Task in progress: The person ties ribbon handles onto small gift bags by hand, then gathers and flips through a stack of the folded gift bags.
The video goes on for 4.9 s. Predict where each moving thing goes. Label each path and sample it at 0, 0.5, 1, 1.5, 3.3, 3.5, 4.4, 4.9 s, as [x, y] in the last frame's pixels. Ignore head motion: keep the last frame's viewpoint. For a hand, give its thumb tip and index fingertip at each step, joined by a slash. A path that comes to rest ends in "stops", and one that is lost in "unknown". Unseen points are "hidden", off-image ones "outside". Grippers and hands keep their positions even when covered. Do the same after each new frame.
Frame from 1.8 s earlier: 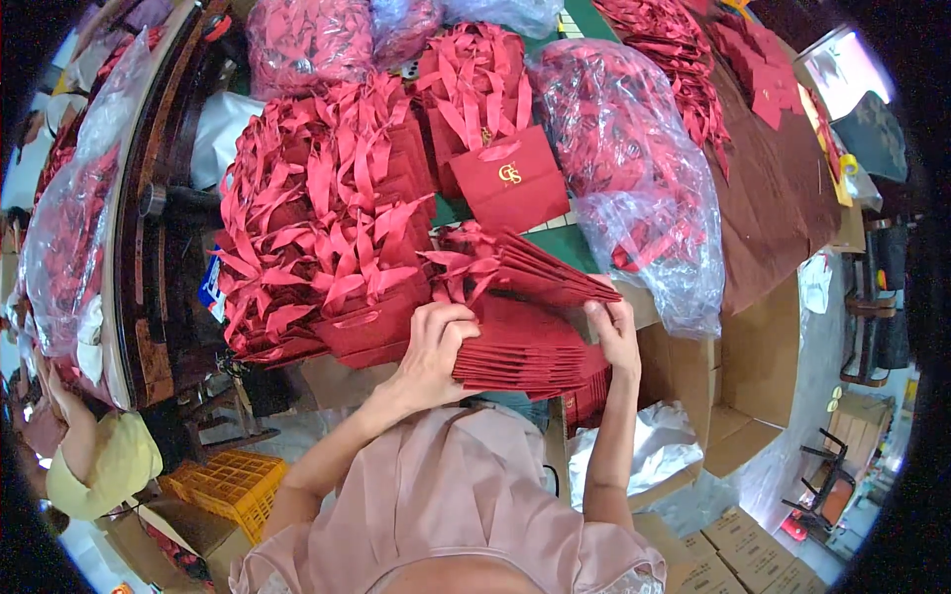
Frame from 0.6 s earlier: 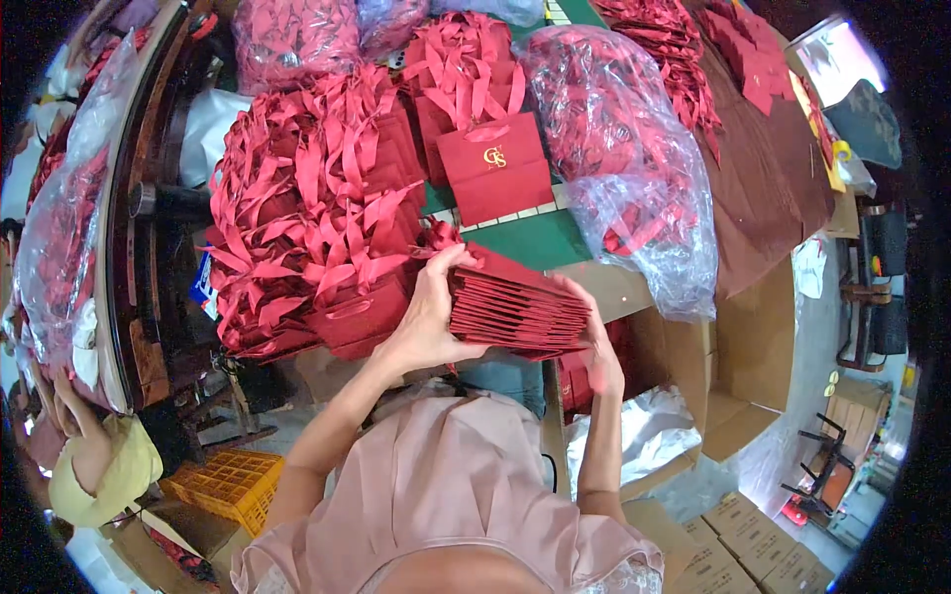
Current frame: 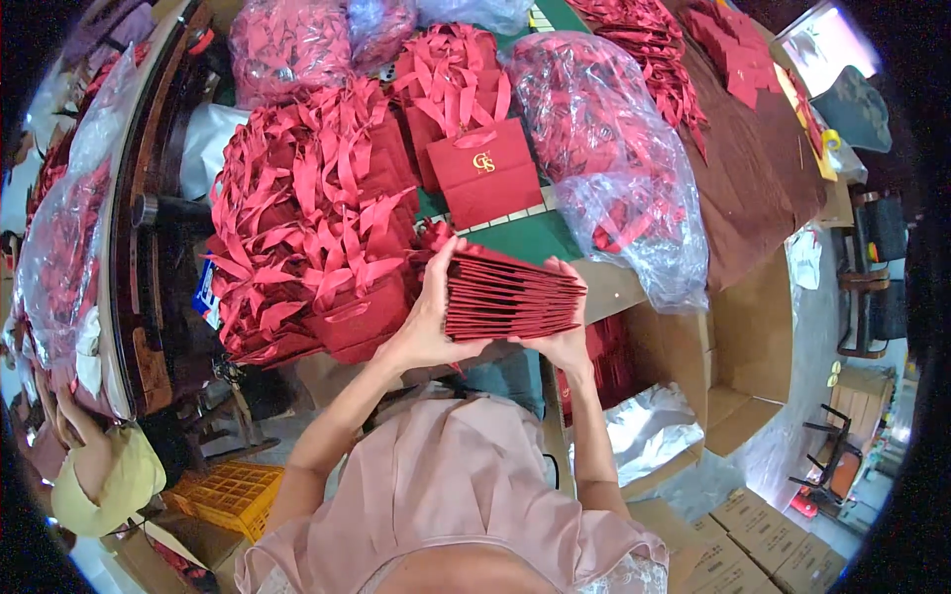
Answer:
left hand: [485, 336]/[452, 237] [485, 333]/[445, 234] [481, 334]/[444, 237] [478, 333]/[443, 236] [490, 340]/[447, 230] [488, 343]/[449, 235] [492, 345]/[458, 253] [485, 344]/[458, 275]
right hand: [509, 339]/[560, 262] [501, 345]/[565, 262] [545, 340]/[564, 328] [536, 339]/[564, 316] [579, 288]/[567, 249] [582, 293]/[552, 287] [547, 281]/[546, 270] [549, 288]/[549, 275]

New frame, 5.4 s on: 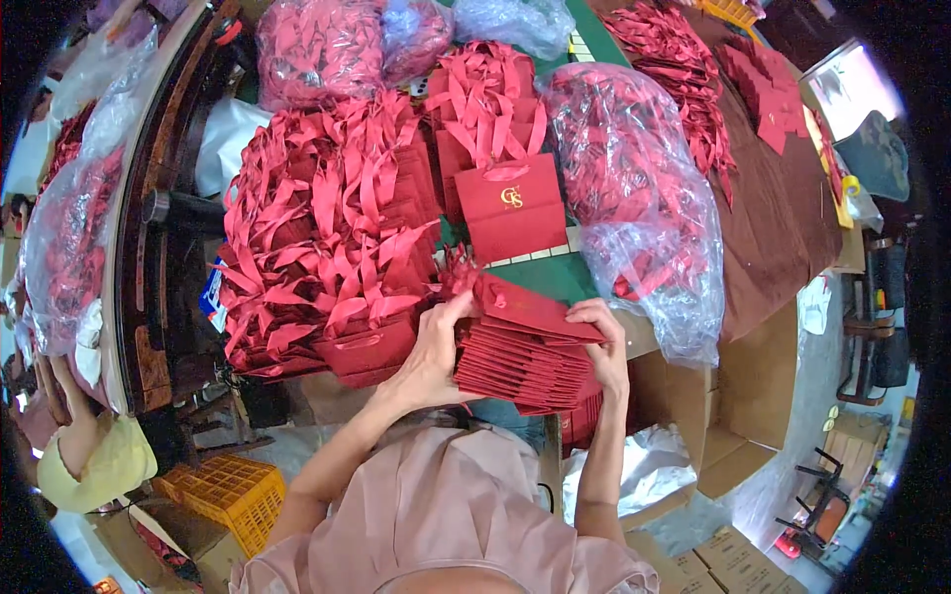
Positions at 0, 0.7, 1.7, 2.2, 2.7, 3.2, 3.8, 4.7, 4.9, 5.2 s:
stack of red gift bags with ribbon handles: [526, 345] [527, 336] [523, 339] [543, 334] [548, 317] [519, 340] [535, 351] [569, 315] [573, 309] [573, 303]
left hand: [493, 388]/[477, 306] [500, 377]/[495, 302] [493, 377]/[489, 280] [504, 347]/[499, 289] [494, 335]/[497, 308] [496, 334]/[470, 306] [518, 348]/[496, 302] [553, 298]/[531, 279] [560, 296]/[532, 273] [560, 289]/[527, 266]
right hand: [576, 337]/[572, 321] [524, 387]/[567, 325] [511, 390]/[556, 323] [547, 358]/[566, 332] [564, 361]/[572, 358] [519, 411]/[539, 385] [576, 322]/[572, 301] [604, 285]/[606, 274] [606, 281]/[607, 275] [607, 278]/[617, 283]

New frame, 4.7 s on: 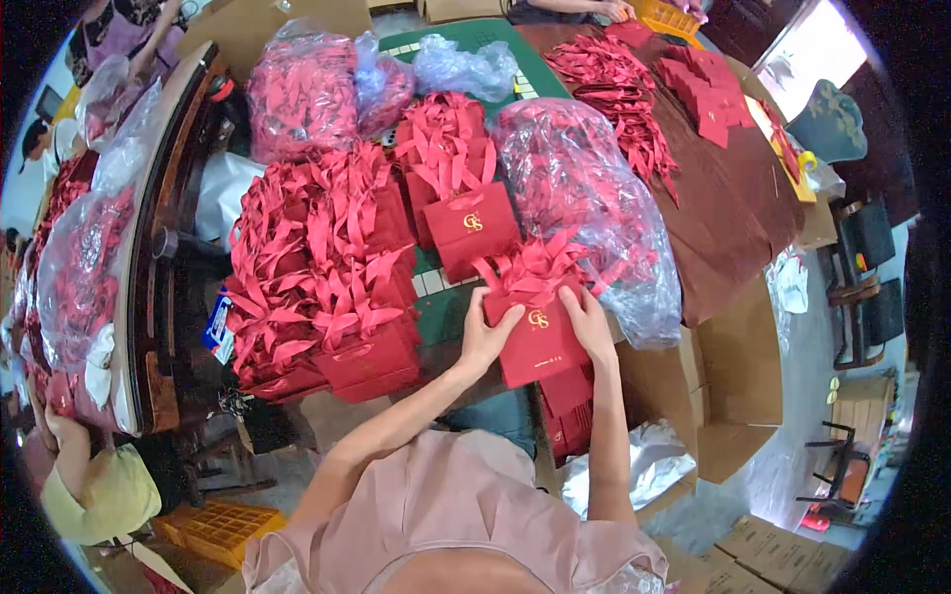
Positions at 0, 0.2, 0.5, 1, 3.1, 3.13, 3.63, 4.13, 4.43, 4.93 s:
left hand: [519, 306]/[498, 293] [525, 303]/[499, 288] [525, 298]/[494, 282] [534, 298]/[488, 276] [513, 311]/[500, 264] [514, 311]/[500, 264] [519, 311]/[481, 260] [428, 374]/[410, 339] [375, 402]/[349, 379] [379, 414]/[336, 388]
right hand: [563, 287]/[566, 280] [565, 284]/[567, 281] [565, 282]/[577, 286] [583, 280]/[587, 278] [563, 326]/[598, 322] [564, 327]/[600, 324] [568, 342]/[605, 332] [497, 384]/[495, 377] [430, 331]/[440, 301] [411, 302]/[419, 274]

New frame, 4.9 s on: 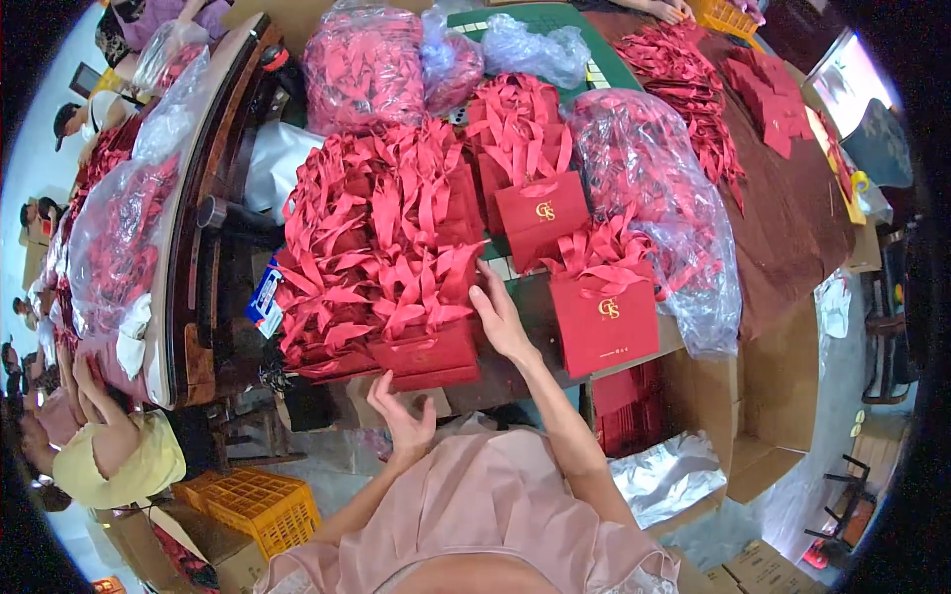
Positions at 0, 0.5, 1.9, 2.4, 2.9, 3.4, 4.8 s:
stack of red gift bags with ribbon handles: [425, 327] [435, 326] [437, 322] [429, 338] [446, 337] stops
left hand: [428, 400]/[386, 371] [439, 391]/[399, 359] [450, 384]/[409, 349] [471, 372]/[402, 317] [452, 337]/[443, 313] [405, 355]/[388, 339] [430, 367]/[417, 359]
right hand: [474, 289]/[483, 260] [455, 290]/[483, 245] [452, 328]/[472, 283] [489, 384]/[485, 345] [491, 386]/[501, 339] stops

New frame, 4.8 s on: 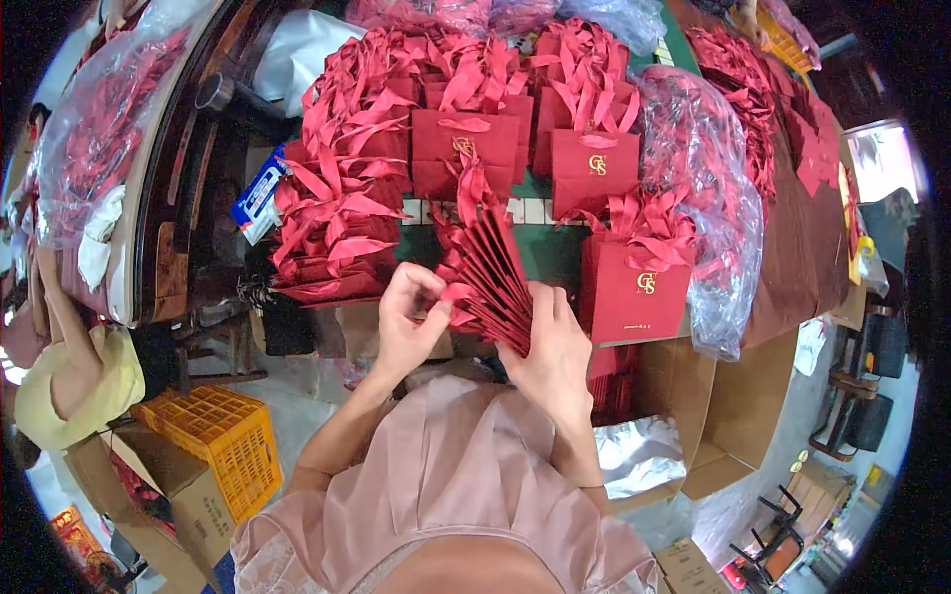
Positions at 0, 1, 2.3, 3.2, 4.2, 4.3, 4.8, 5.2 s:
stack of red gift bags with ribbon handles: [487, 279] [475, 285] [492, 297] [492, 300] [495, 295] [495, 296] [485, 299] [485, 302]
left hand: [445, 303]/[435, 292] [469, 330]/[447, 215] [459, 321]/[444, 220] [461, 315]/[441, 221] [455, 294]/[443, 224] [453, 290]/[443, 224] [452, 279]/[442, 217] [456, 275]/[442, 213]
right hand: [507, 340]/[532, 287] [502, 328]/[519, 286] [551, 357]/[574, 349] [546, 355]/[570, 342] [534, 348]/[558, 338] [537, 347]/[561, 336] [522, 365]/[537, 355] [518, 369]/[531, 359]

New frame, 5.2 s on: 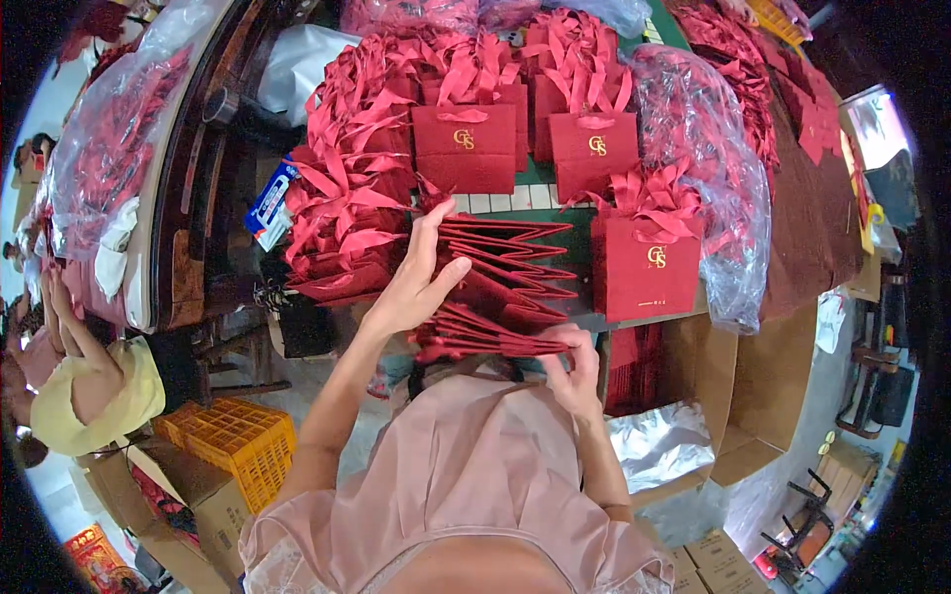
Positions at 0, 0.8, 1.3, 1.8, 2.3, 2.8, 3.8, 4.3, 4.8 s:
left hand: [466, 262]/[448, 203] [460, 268]/[448, 219] [454, 260]/[451, 222] [453, 251]/[457, 229] [442, 237]/[458, 223] [449, 241]/[459, 227] [476, 317]/[456, 232] [475, 320]/[455, 234] [480, 314]/[457, 247]
right hand: [536, 355]/[548, 343] [546, 321]/[578, 283] [545, 313]/[576, 286] [550, 303]/[582, 258] [541, 309]/[558, 279] [540, 297]/[558, 272] [523, 307]/[552, 260] [512, 326]/[545, 267] [513, 325]/[555, 252]

